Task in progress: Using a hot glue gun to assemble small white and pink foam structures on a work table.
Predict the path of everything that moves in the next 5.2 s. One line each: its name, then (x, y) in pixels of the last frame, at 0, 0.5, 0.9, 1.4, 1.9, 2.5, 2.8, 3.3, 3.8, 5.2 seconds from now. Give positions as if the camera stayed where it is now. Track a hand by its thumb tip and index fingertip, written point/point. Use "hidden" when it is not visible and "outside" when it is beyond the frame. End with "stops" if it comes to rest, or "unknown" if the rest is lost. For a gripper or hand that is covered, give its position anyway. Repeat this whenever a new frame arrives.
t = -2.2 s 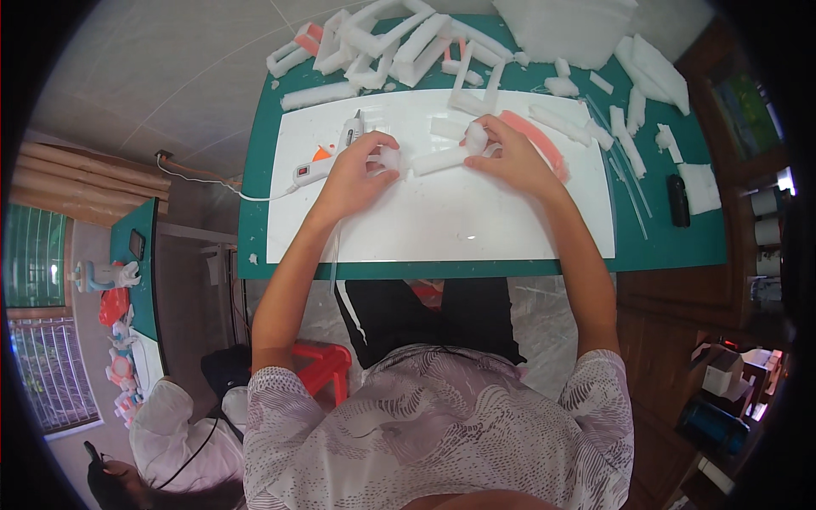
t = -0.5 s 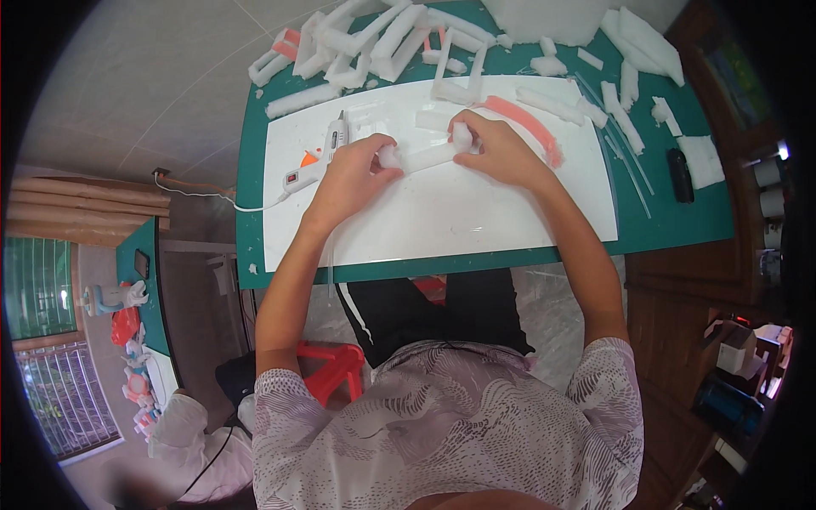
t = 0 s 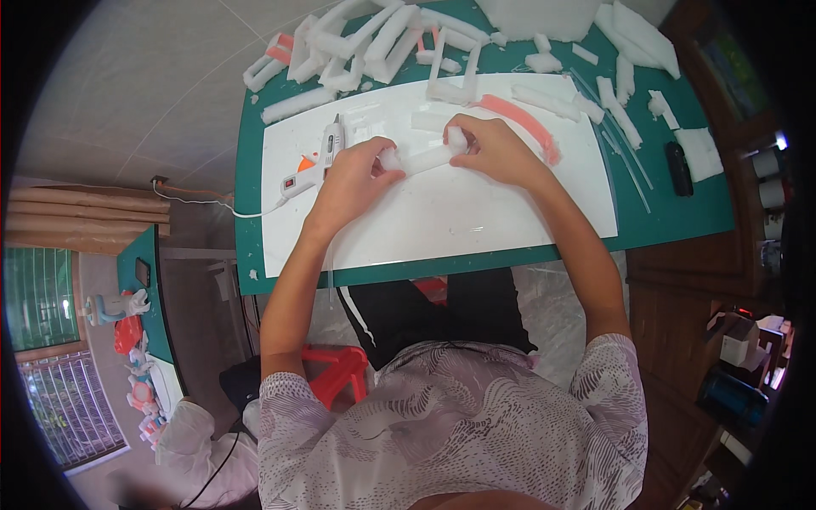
left hand: (400, 176)/(390, 150) (399, 180)/(394, 151) (401, 182)/(397, 154) (402, 182)/(397, 153) (404, 180)/(408, 159) (408, 180)/(417, 169) (408, 181)/(420, 170) (410, 181)/(421, 170) (398, 182)/(399, 134) (323, 185)/(320, 170)

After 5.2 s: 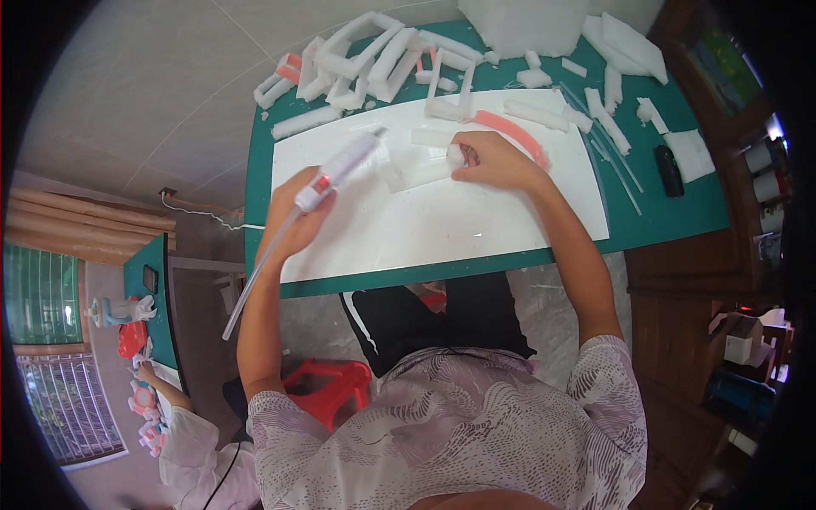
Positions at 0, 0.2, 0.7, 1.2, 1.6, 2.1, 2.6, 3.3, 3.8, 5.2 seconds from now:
white hot glue gun: (337, 171) (392, 184) (408, 175) (410, 174) (411, 178) (405, 179) (343, 200) (340, 205) (325, 183) (327, 170)
L-shaped white foam piece: (428, 172) (440, 170) (442, 170) (443, 171) (446, 172) (438, 174) (429, 176) (428, 176) (427, 176) (435, 169)
straight white foam strip: (432, 138) (432, 138) (432, 138) (432, 138) (432, 138) (432, 138) (432, 138) (432, 138) (432, 138) (441, 154)
left hand: (329, 197)/(326, 183) (376, 207)/(375, 191) (392, 199)/(387, 189) (390, 202)/(384, 192) (391, 209)/(388, 196) (385, 210)/(382, 196) (335, 230)/(327, 229) (333, 237)/(323, 236) (313, 218)/(310, 196) (415, 166)/(441, 145)

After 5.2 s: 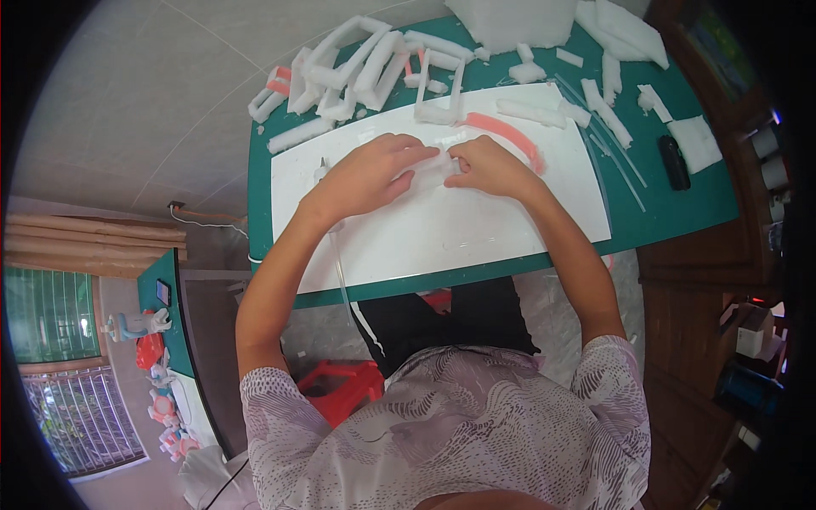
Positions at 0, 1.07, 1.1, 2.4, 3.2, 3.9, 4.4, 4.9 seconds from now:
straight white foam strip: (433, 161) (435, 158) (434, 159) (417, 168) stops
left hand: (406, 175)/(432, 152) (408, 178)/(433, 161) (409, 178)/(433, 160) (395, 197)/(392, 160) (397, 199)/(393, 164) (392, 190)/(395, 172) (391, 201)/(391, 176) (389, 199)/(389, 180)
right hand: (451, 188)/(456, 170) (452, 179)/(443, 157) (451, 175)/(441, 154) (444, 164)/(449, 160) (437, 168)/(445, 163) (446, 181)/(444, 157) stops

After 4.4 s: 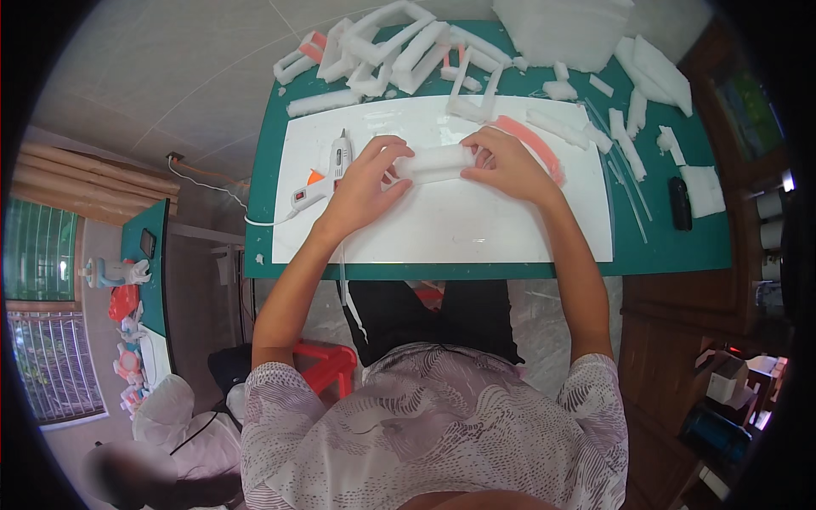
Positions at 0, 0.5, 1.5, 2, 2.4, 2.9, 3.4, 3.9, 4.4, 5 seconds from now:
short white foam block: (402, 170) (402, 170) (402, 168) (396, 168) (400, 165) (395, 160) (393, 160) stops
straight white foam strip: (437, 157) (437, 157) (438, 157) (433, 153) (432, 142) stops
left hand: (407, 184)/(412, 160) (406, 182)/(409, 163) (403, 182)/(410, 162) (396, 186)/(400, 145) (400, 175)/(388, 138) (392, 168)/(384, 140) (371, 149)/(381, 138) (372, 154)/(378, 137) (378, 159)/(379, 136) (382, 164)/(377, 133)
right hand: (466, 176)/(466, 151) (466, 174)/(466, 149) (467, 174)/(467, 149) (468, 179)/(466, 146) (467, 160)/(476, 154) (470, 167)/(465, 153) (474, 148)/(463, 151) (472, 149)/(463, 152) (472, 145)/(463, 148) (481, 124)/(470, 144)

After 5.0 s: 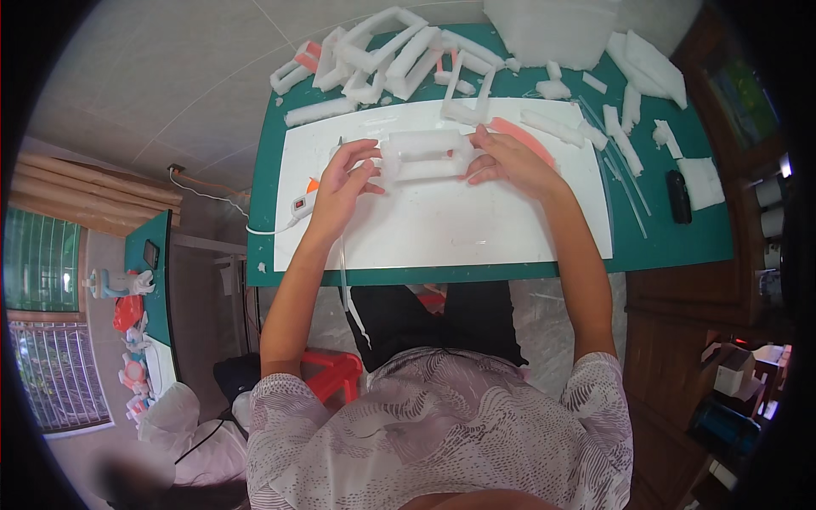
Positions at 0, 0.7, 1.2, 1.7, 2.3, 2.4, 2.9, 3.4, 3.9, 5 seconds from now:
short white foam block: (389, 159) (390, 164) (398, 180) (401, 185) (384, 97) (394, 66) hidden hidden hidden hidden
L-shaped white foam piece: (427, 170) (430, 169) (436, 178) (439, 180) (431, 81) (438, 58) (479, 25) (484, 38) stops
straight white foam strip: (423, 143) (426, 149) (432, 165) (431, 165) (414, 57) (423, 28) (474, 9) (484, 28) stops
left hand: (379, 171)/(372, 140) (381, 153)/(384, 139) (395, 161)/(396, 149) (397, 173)/(400, 158) (374, 79)/(380, 73) (386, 42)/(387, 42) (463, 11)/(449, 18) (468, 16)/(456, 22) (451, 52)/(449, 57) unknown
right hand: (475, 127)/(466, 147) (471, 133)/(456, 140) (471, 137)/(447, 138) (469, 130)/(451, 140) (485, 114)/(462, 120) (470, 129)/(453, 128) (447, 167)/(439, 155) (454, 172)/(437, 161) (461, 161)/(448, 152) (522, 314)/(520, 316)

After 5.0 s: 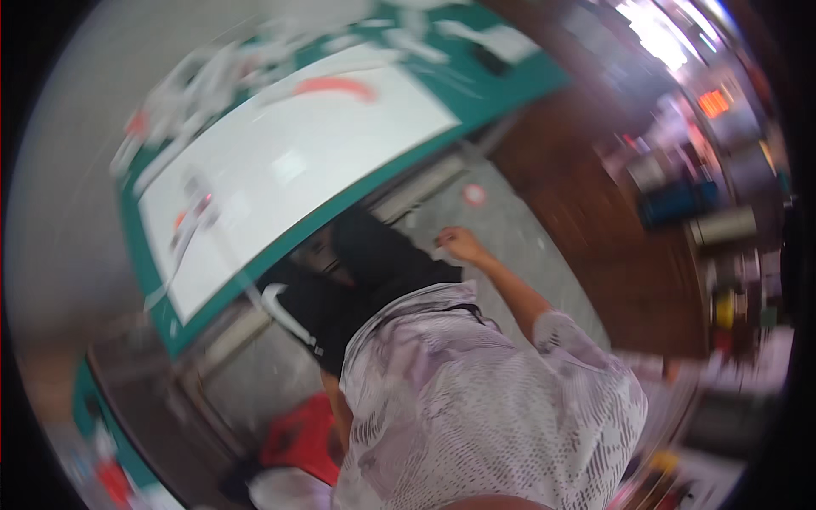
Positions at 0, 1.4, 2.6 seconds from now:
right hand: (439, 238)/(438, 243) (512, 314)/(505, 312) (451, 193)/(447, 193)

